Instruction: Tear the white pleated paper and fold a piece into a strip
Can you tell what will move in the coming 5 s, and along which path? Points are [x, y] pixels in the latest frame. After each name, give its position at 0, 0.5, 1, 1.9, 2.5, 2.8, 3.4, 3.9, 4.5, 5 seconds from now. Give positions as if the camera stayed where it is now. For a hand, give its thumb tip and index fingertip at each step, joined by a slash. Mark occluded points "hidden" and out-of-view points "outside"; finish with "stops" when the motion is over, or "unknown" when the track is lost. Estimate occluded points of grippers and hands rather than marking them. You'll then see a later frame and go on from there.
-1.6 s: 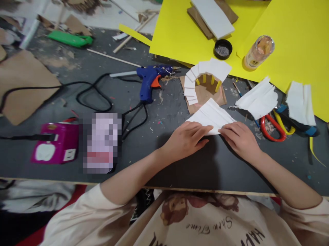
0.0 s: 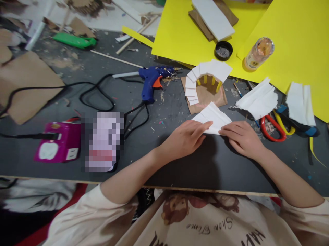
white pleated paper piece: [212, 119] [214, 121] [213, 121] [213, 121] [214, 125] [213, 124] [211, 124] [214, 123] [214, 130] [214, 130]
left hand: [203, 135]/[213, 125] [202, 133]/[209, 123] [195, 126]/[201, 120] [201, 133]/[209, 132] [202, 133]/[206, 130] [198, 127]/[199, 127] [191, 126]/[196, 125] [204, 134]/[208, 128] [203, 130]/[200, 135] [198, 126]/[199, 127]
right hand: [227, 136]/[217, 133] [223, 137]/[219, 133] [226, 128]/[230, 133] [236, 132]/[223, 129] [226, 136]/[224, 133] [226, 130]/[225, 130] [233, 132]/[218, 129] [228, 131]/[220, 126] [224, 135]/[226, 136] [227, 130]/[225, 124]

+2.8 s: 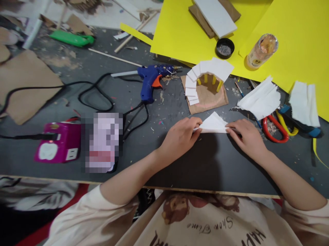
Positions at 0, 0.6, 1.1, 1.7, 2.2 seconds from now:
left hand: [199, 127]/[200, 127] [192, 126]/[197, 126] [205, 135]/[209, 128] [203, 131]/[201, 135] [198, 126]/[200, 127]
right hand: [227, 130]/[226, 130] [234, 133]/[218, 130] [229, 132]/[221, 126] [225, 136]/[226, 137] [228, 131]/[226, 124]

